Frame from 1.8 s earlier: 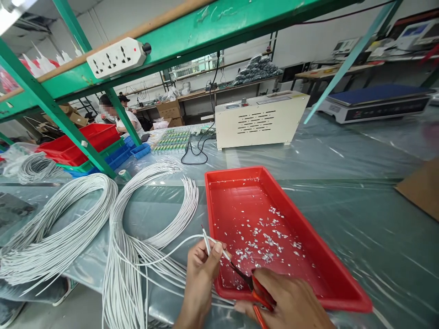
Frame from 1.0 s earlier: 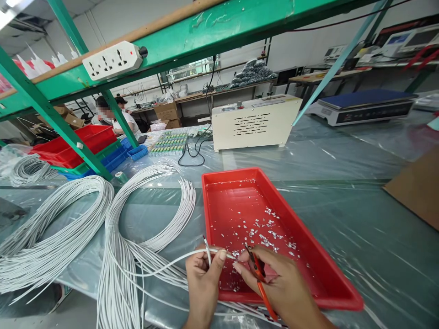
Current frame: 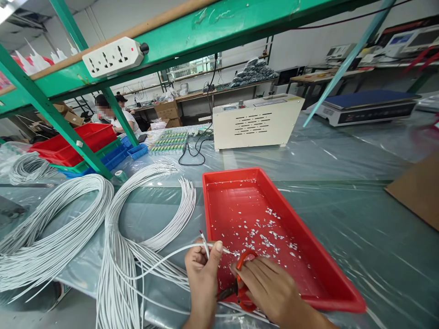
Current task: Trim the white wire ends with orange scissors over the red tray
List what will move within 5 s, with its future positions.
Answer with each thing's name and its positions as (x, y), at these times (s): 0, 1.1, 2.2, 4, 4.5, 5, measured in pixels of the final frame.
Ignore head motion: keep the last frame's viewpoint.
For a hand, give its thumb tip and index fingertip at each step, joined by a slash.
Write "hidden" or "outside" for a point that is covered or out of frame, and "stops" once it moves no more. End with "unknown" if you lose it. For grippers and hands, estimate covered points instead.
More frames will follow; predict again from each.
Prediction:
orange-handled scissors: (240, 283) (265, 268) (259, 270) hidden hidden hidden
small bunch of white wires: (203, 245) (206, 255) (204, 248) (199, 242) stops
left hand: (223, 244)/(218, 252) (229, 254)/(231, 255) (223, 248)/(230, 250) (219, 250)/(219, 237) (219, 250)/(220, 239) (221, 249)/(225, 244)
right hand: (251, 272)/(237, 274) (250, 264)/(271, 274) (236, 262)/(245, 272) unknown

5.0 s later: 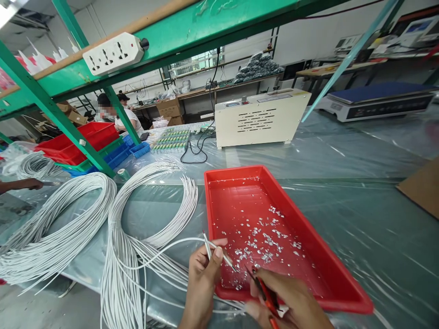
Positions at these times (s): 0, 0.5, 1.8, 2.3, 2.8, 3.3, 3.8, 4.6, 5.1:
orange-handled scissors: hidden (263, 281) (259, 277) (266, 280) (262, 271) (257, 245) (263, 244) (254, 268) (252, 262)
small bunch of white wires: (203, 240) (206, 251) (206, 261) (208, 261) (219, 271) (214, 262) (222, 287) (225, 271) (226, 266)
left hand: (222, 247)/(226, 242) (224, 254)/(228, 244) (229, 281)/(241, 276) (234, 279)/(244, 272) (242, 271)/(252, 288) (235, 259)/(247, 270) (256, 300)/(259, 302) (237, 281)/(231, 285) (232, 269)/(244, 287)

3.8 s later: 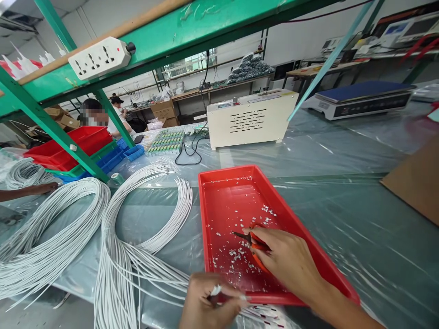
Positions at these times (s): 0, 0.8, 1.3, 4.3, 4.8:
orange-handled scissors: (255, 245) (245, 271) (242, 265) hidden hidden
small bunch of white wires: (214, 292) (217, 275) (217, 269) (188, 238) (188, 238)
left hand: (248, 303)/(251, 305) (229, 284)/(223, 288) (224, 273)/(236, 289) (205, 253)/(209, 256) (203, 251)/(205, 259)
right hand: (257, 244)/(248, 239) (226, 268)/(224, 270) (223, 268)/(229, 271) unknown

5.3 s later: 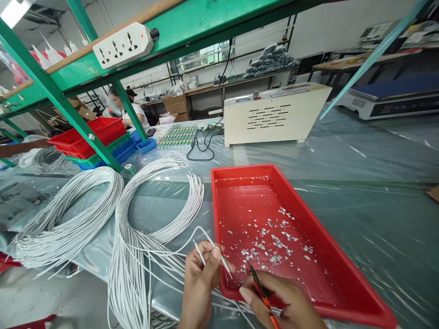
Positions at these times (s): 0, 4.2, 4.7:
left hand: (217, 245)/(220, 256) (222, 247)/(213, 263) (222, 250)/(214, 267)

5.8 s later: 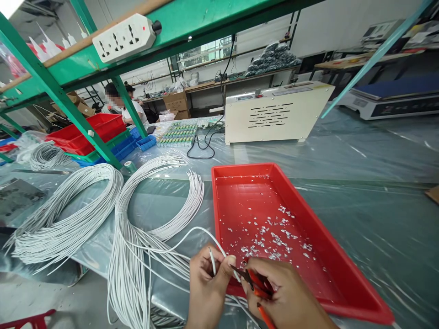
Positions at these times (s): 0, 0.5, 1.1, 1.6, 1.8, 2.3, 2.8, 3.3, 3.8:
orange-handled scissors: (257, 288) (261, 280) (262, 286) (271, 285) (275, 282) (279, 283) (282, 280) (281, 271) (276, 264)
small bunch of white wires: (207, 233) (206, 230) (210, 231) (210, 236) (208, 238) (214, 238) (231, 273) (222, 263) (225, 268)
left hand: (232, 253)/(225, 271) (228, 250)/(229, 266) (229, 243)/(231, 259) (234, 259)/(243, 255) (229, 255)/(234, 259) (237, 251)/(242, 263) (252, 271)/(266, 265) (247, 262)/(250, 266) (248, 264)/(255, 272)
right hand: (257, 294)/(267, 292) (254, 273)/(259, 279) (265, 274)/(240, 266) (262, 273)/(248, 273) (246, 269)/(242, 271) (255, 265)/(249, 266) (279, 270)/(260, 274) (246, 269)/(247, 263) (248, 261)/(254, 271)

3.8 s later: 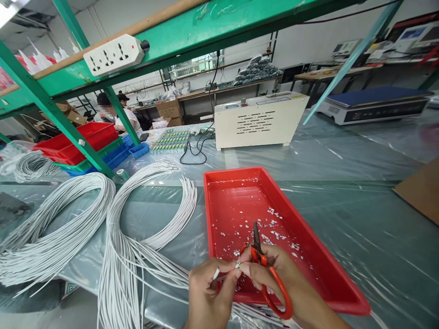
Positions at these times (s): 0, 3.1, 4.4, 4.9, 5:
orange-handled scissors: (262, 265) hidden (259, 297) (257, 289) (257, 289)
small bunch of white wires: (216, 273) (190, 246) (194, 256) (200, 267) (200, 268)
left hand: (238, 268)/(244, 275) (206, 249)/(218, 271) (211, 257)/(223, 273) (214, 266)/(228, 276) (215, 267)/(229, 277)

